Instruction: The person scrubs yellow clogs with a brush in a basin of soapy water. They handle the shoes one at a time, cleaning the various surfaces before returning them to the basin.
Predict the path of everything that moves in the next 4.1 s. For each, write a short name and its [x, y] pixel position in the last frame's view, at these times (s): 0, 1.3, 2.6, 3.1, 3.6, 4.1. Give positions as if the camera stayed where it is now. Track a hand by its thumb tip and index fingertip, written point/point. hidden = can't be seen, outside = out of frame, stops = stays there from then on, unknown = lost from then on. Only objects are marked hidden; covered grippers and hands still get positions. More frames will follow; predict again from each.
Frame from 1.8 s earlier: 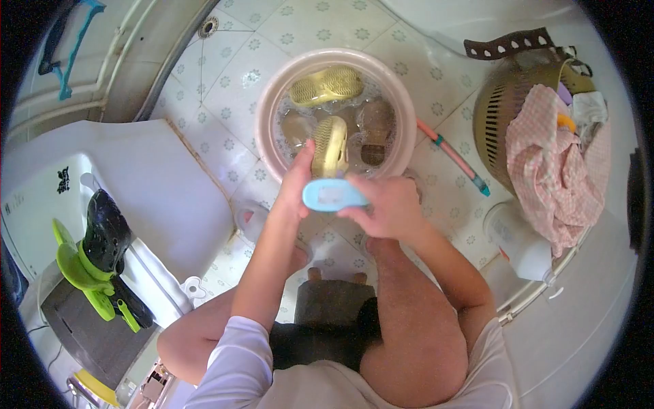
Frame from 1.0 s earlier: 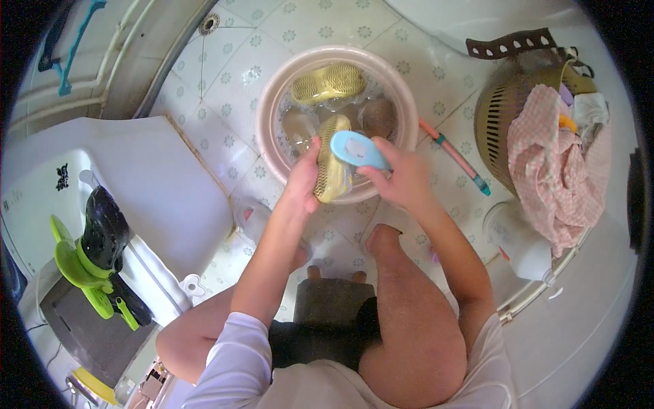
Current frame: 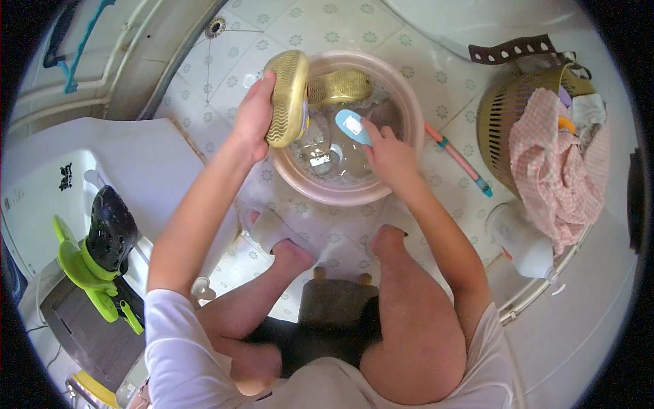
yellow clog: [287, 98] [309, 126] [305, 127] [303, 130] [298, 122] [296, 119]
light blue scrub brush: [356, 128] [338, 134] [325, 150] [331, 132] [317, 150] [311, 159]
left hand: [271, 73]/[295, 80] [292, 113]/[313, 114] [278, 110]/[308, 105] [267, 111]/[301, 101] [261, 109]/[298, 102] [255, 104]/[301, 98]
right hand: [367, 149]/[369, 119] [340, 155]/[344, 118] [329, 170]/[334, 130] [330, 152]/[339, 114] [326, 163]/[332, 125] [329, 171]/[328, 136]

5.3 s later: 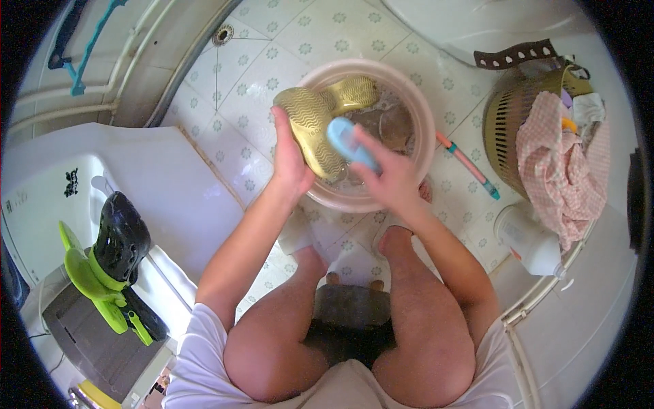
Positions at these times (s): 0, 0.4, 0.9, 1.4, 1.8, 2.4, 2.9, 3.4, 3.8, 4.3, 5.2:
yellow clog: [312, 133] [324, 141] [335, 145] [338, 150] [338, 153] [335, 157] [338, 152] [344, 152] [334, 170] [341, 152] [329, 141]
light blue scrub brush: [352, 144] [356, 139] [371, 122] [362, 126] [364, 125] [358, 139] [369, 135] [384, 124] [351, 152] [376, 127] [371, 132]
left hand: [272, 108]/[315, 103] [283, 115]/[329, 108] [298, 119]/[334, 112] [309, 123]/[337, 119] [317, 125]/[337, 120] [327, 129]/[333, 117] [326, 129]/[335, 126] [332, 130]/[341, 130] [320, 122]/[339, 128] [318, 114]/[352, 122] [302, 107]/[342, 110]
right hand: [350, 169]/[354, 129] [353, 161]/[366, 117] [360, 148]/[377, 109] [355, 152]/[371, 110] [360, 147]/[374, 110] [359, 164]/[371, 118] [370, 160]/[382, 114] [378, 150]/[391, 108] [355, 171]/[365, 127] [371, 150]/[386, 107] [356, 175]/[377, 161]

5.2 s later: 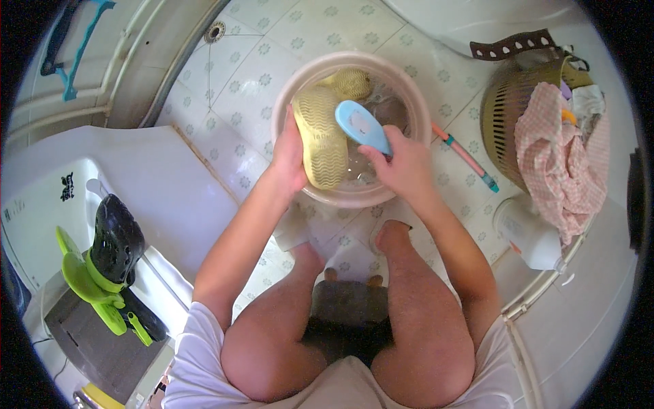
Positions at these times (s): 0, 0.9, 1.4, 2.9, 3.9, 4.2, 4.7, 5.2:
yellow clog: [321, 137] [313, 130] [299, 122] [287, 116] [291, 119] [291, 120] [292, 118] [303, 130]
light blue scrub brush: [363, 127] [355, 144] [352, 136] [326, 157] [337, 148] [336, 154] [350, 163] [342, 144]
left hand: [292, 103]/[333, 105] [279, 106]/[315, 98] [257, 111]/[290, 90] [253, 112]/[282, 93] [256, 112]/[286, 92] [254, 116]/[285, 95] [256, 111]/[289, 93] [265, 120]/[296, 104]
right hand: [348, 171]/[370, 155] [353, 167]/[375, 156] [346, 157]/[364, 147] [328, 172]/[347, 162] [331, 174]/[344, 163] [341, 168]/[353, 160] [344, 178]/[357, 167] [340, 172]/[354, 160]

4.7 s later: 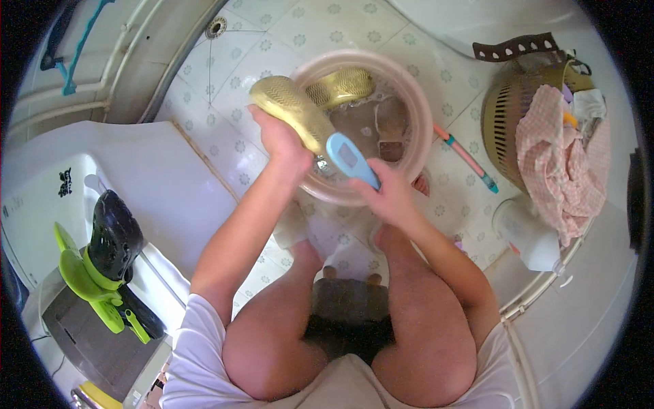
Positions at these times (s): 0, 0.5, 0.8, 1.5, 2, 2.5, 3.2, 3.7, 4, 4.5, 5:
yellow clog: [293, 115] [305, 126] [305, 124] [304, 115] [312, 122] [332, 138] [342, 149] [344, 168] [323, 190] [302, 185] [300, 174]
light blue scrub brush: [352, 161] [344, 141] [345, 137] [345, 149] [349, 150] [353, 133] [366, 122] [373, 136] [354, 166] [343, 172] [332, 169]
left hand: [257, 107]/[291, 89] [266, 115]/[298, 100] [263, 110]/[296, 93] [265, 108]/[297, 91] [275, 111]/[307, 98] [299, 101]/[337, 100] [325, 108]/[360, 117] [325, 129]/[357, 140] [318, 160]/[330, 159] [303, 179]/[289, 156] [311, 199]/[277, 152]
right hand: [346, 175]/[358, 164] [342, 169]/[355, 158] [342, 167]/[356, 156] [342, 176]/[358, 163] [345, 171]/[363, 159] [354, 161]/[373, 150] [366, 148]/[389, 135] [370, 160]/[389, 149] [355, 184]/[373, 173] [346, 187]/[363, 176] [338, 187]/[341, 153]

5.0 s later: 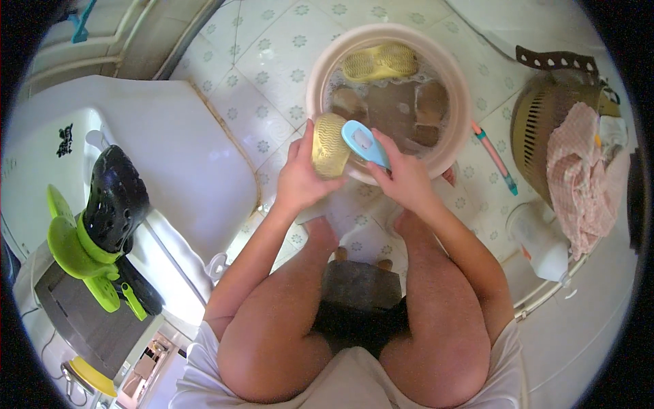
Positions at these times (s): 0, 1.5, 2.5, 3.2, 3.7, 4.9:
light blue scrub brush: [366, 144] [343, 121] [353, 111] [334, 141] [339, 147] [356, 153]
right hand: [369, 164]/[376, 129] [347, 144]/[351, 110] [350, 136]/[353, 105] [347, 152]/[348, 120] [353, 160]/[354, 126] [363, 173]/[364, 136]

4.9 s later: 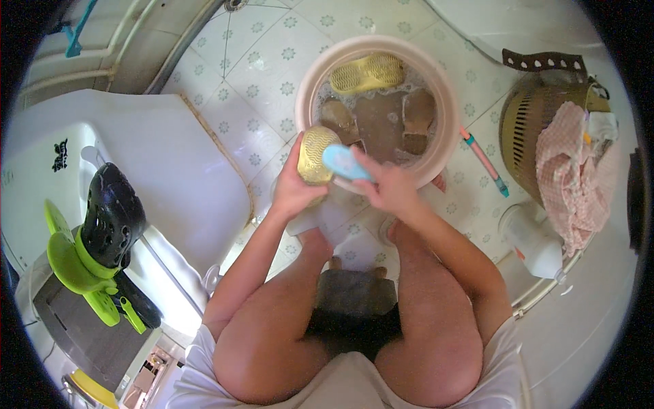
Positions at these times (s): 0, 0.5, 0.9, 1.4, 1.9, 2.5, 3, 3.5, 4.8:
light blue scrub brush: [347, 164] [342, 165] [338, 161] [329, 170] [322, 163] [322, 140] [305, 151] [314, 140] [348, 150]
right hand: [355, 183]/[355, 147] [352, 189]/[349, 153] [349, 182]/[344, 146] [346, 181]/[343, 146] [339, 172]/[335, 136] [338, 156]/[335, 121] [329, 162]/[323, 131] [333, 157]/[329, 127] [355, 169]/[354, 136]

